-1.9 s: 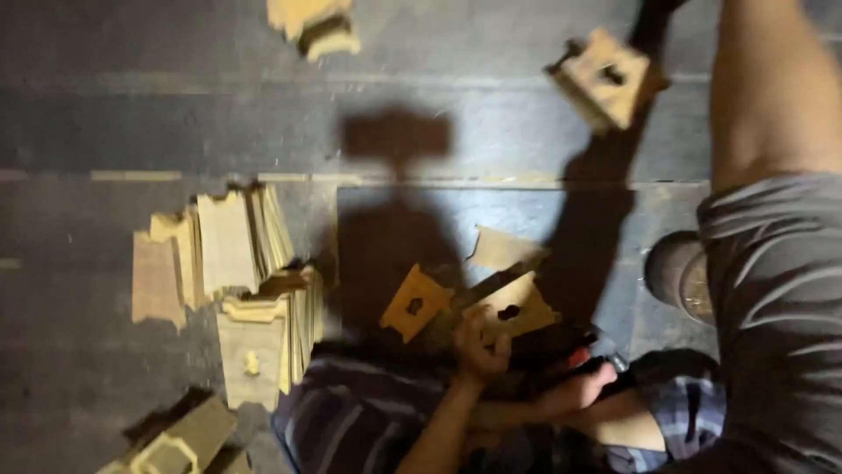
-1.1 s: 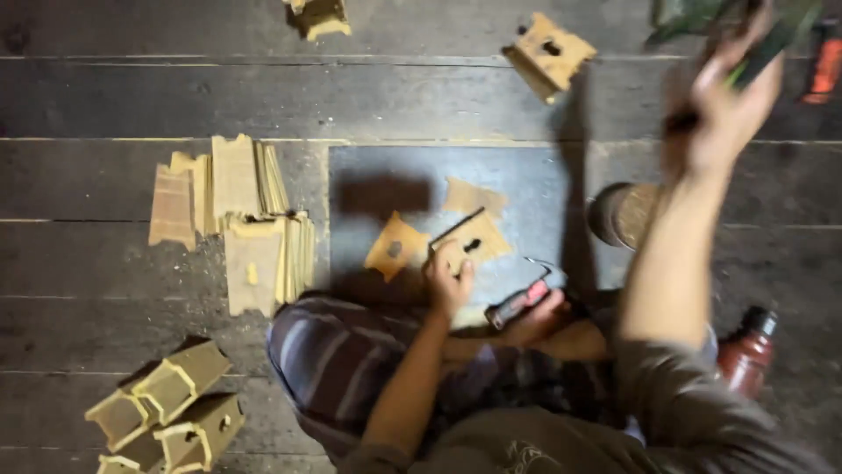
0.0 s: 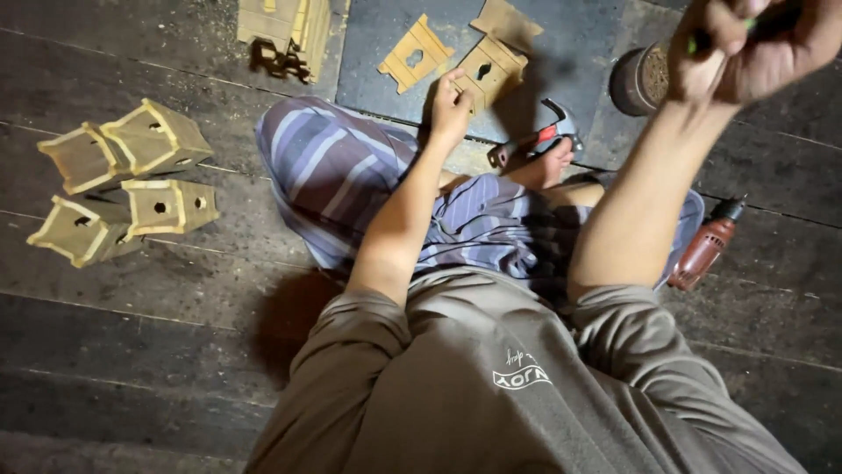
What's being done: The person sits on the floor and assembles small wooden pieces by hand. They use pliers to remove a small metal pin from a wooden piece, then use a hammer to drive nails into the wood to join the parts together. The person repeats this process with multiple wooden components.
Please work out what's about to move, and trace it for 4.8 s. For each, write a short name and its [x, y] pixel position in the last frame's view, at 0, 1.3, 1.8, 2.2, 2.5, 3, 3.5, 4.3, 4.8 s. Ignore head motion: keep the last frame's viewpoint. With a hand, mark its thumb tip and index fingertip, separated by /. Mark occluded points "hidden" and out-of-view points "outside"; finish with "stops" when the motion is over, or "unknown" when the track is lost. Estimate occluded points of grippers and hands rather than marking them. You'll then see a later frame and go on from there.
green and black pliers: [750, 26] [546, 103] [548, 102] [545, 103] [544, 100] [545, 98] [537, 109] [534, 110] [519, 114]
wooden assembly with keyhole cutout: [487, 72] [489, 71] [491, 73] [493, 73] [492, 71] [491, 71] [491, 70] [505, 53] [492, 56]
left hand: [471, 92]/[467, 70] [475, 99]/[473, 81] [476, 99]/[475, 82] [477, 98]/[476, 80] [476, 96]/[474, 76] [475, 96]/[474, 75] [477, 90]/[473, 71] [487, 62]/[491, 48] [489, 56]/[477, 28]
right hand: outside/[800, 8] [552, 136]/[550, 117] [554, 125]/[553, 106] [560, 117]/[560, 111] [547, 130]/[556, 114] [551, 123]/[560, 113] [552, 133]/[556, 117] [543, 141]/[546, 128] [527, 149]/[530, 137]

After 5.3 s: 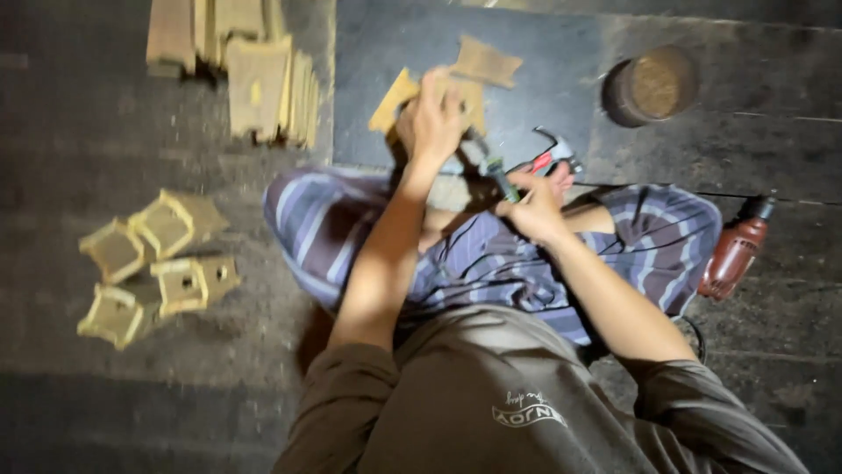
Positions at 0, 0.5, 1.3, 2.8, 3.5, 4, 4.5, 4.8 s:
green and black pliers: [495, 171] [519, 185] [576, 159] [480, 214] [507, 179] [544, 155] [532, 161] [555, 168]
wooden assembly with keyhole cutout: [458, 105] [484, 90] [487, 108] [446, 99] [433, 100] [476, 99] [483, 110] [497, 111]
left hand: [449, 88]/[445, 73] [448, 81]/[445, 73] [454, 120]/[444, 102] [405, 121]/[391, 110] [399, 119]/[380, 107] [444, 125]/[424, 113] [446, 133]/[427, 121] [455, 122]/[439, 109]
right hand: [498, 210]/[496, 189] [508, 232]/[496, 207] [546, 207]/[557, 197] [479, 244]/[493, 226] [509, 208]/[510, 195] [559, 202]/[557, 166] [562, 208]/[557, 189] [583, 209]/[575, 179]

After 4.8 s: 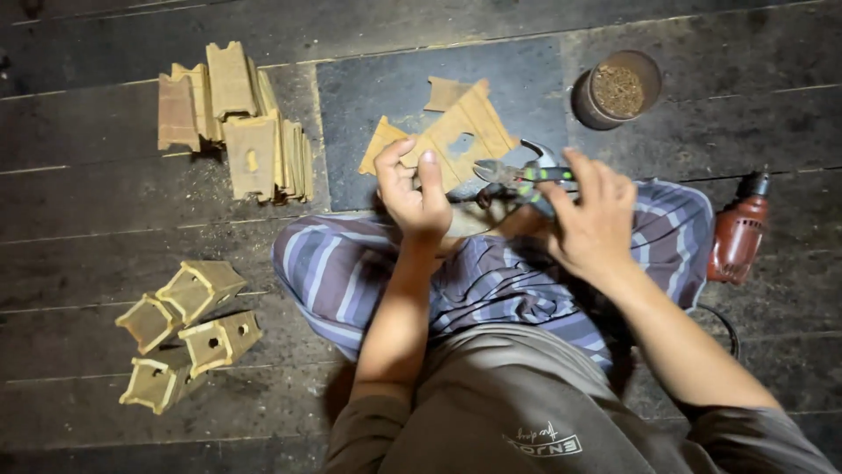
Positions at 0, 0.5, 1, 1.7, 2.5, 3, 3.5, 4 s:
green and black pliers: [529, 182] [544, 181] [524, 200] [534, 223] [528, 209] [689, 98] [649, 144] [649, 144]
wooden assembly with keyhole cutout: [460, 141] [473, 145] [474, 161] [479, 174] [482, 136] [412, 155] [449, 148] [448, 151]
left hand: [424, 158]/[408, 149] [432, 145]/[424, 129] [439, 154]/[437, 136] [452, 165]/[440, 152] [468, 143]/[456, 129] [390, 169]/[379, 162] [423, 157]/[424, 149] [423, 157]/[425, 150]
right hand: [563, 216]/[548, 189] [591, 210]/[567, 187] [569, 231]/[556, 208] [560, 251]/[559, 239] [534, 269]/[540, 250] [672, 149]/[684, 133] [653, 84]/[674, 66] [627, 80]/[631, 76]

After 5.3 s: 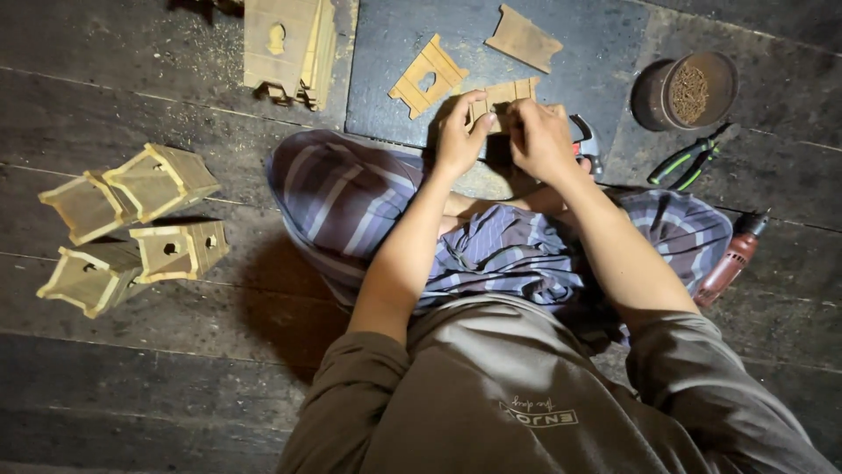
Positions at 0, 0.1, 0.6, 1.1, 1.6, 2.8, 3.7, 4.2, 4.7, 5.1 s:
red and black claw hammer: [579, 145] [579, 145] [579, 145] [579, 145] [556, 147] [538, 137] [550, 134] [529, 134] [545, 126] [533, 133]
wooden assembly with keyhole cutout: [504, 104] [502, 105] [504, 107] [507, 108] [500, 104] [502, 93] [501, 85] [503, 79] [502, 75] [505, 87]
left hand: [492, 114]/[485, 94] [491, 114]/[485, 93] [490, 114]/[485, 95] [490, 116]/[488, 102] [488, 113]/[485, 99] [488, 106]/[484, 92] [486, 103]/[482, 90] [487, 98]/[481, 89] [489, 104]/[485, 97] [490, 104]/[486, 96]
right hand: [514, 133]/[511, 113] [514, 134]/[511, 115] [510, 129]/[509, 131] [522, 137]/[509, 144] [533, 138]/[537, 134] [543, 155]/[550, 136] [541, 165]/[547, 148] [528, 159]/[533, 143] [535, 162]/[540, 151] [532, 165]/[540, 146]

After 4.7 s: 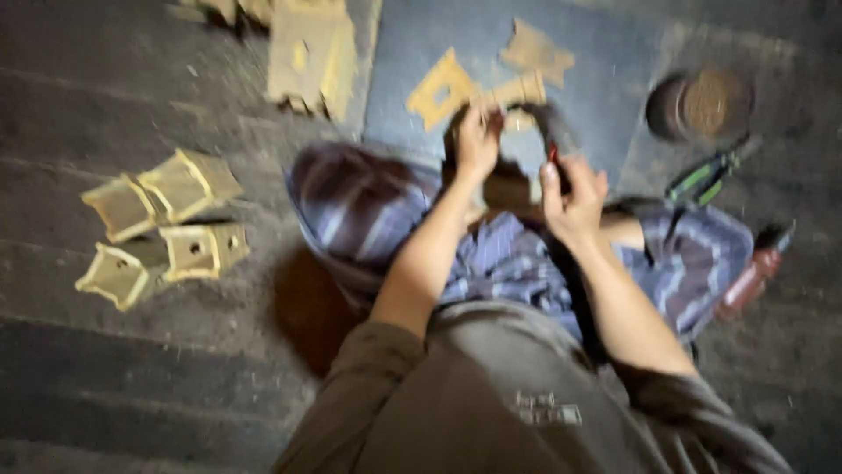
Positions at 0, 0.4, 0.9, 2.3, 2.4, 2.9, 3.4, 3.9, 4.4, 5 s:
red and black claw hammer: [554, 147] [544, 155] [619, 151] [636, 167] stops
wooden assembly with keyhole cutout: [513, 100] [516, 111] [519, 127] [445, 118] [444, 115] [509, 110] [544, 119] [536, 119] stops
plain notched wooden panel: [537, 53] [537, 53] [537, 53] [523, 121] [524, 119] [537, 137] [547, 145] [533, 142] stops
left hand: [500, 127]/[496, 120] [502, 127]/[498, 120] [505, 136]/[473, 95] [462, 162]/[426, 127] [464, 164]/[429, 127] [520, 151]/[504, 91] [535, 150]/[554, 92] [518, 142]/[507, 105] [513, 141]/[503, 128] [502, 141]/[496, 135]
right hand: [543, 181]/[548, 171] [542, 185]/[548, 166] [604, 172]/[617, 152] [526, 147]/[537, 130] [530, 150]/[541, 126] [539, 149]/[541, 136] [547, 148]/[567, 126] [547, 147]/[562, 132] [554, 148]/[567, 130] [554, 151]/[561, 143]

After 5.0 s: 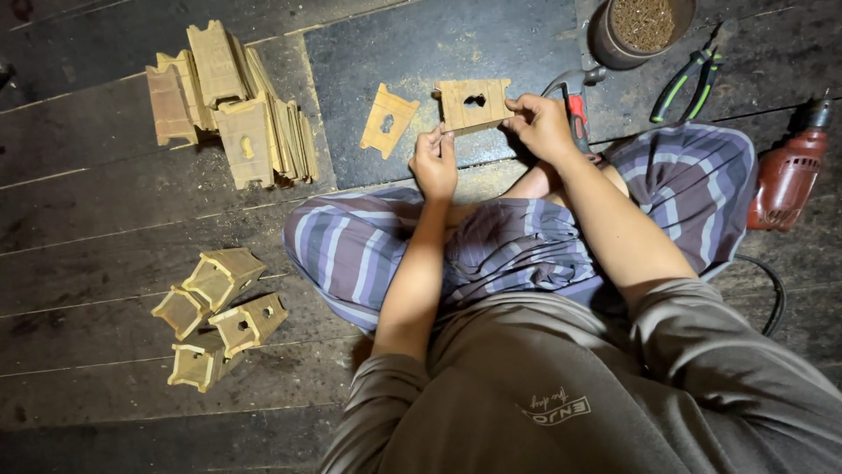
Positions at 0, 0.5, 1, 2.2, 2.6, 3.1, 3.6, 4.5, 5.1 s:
left hand: [448, 135]/[441, 131] [471, 129]/[458, 114] [483, 125]/[476, 120] stops
right hand: [505, 122]/[507, 112] [506, 124]/[507, 114] [555, 85]/[541, 71] outside outside [504, 107]/[501, 109] [506, 115]/[505, 114] [505, 118]/[500, 114] [554, 128]/[582, 93]

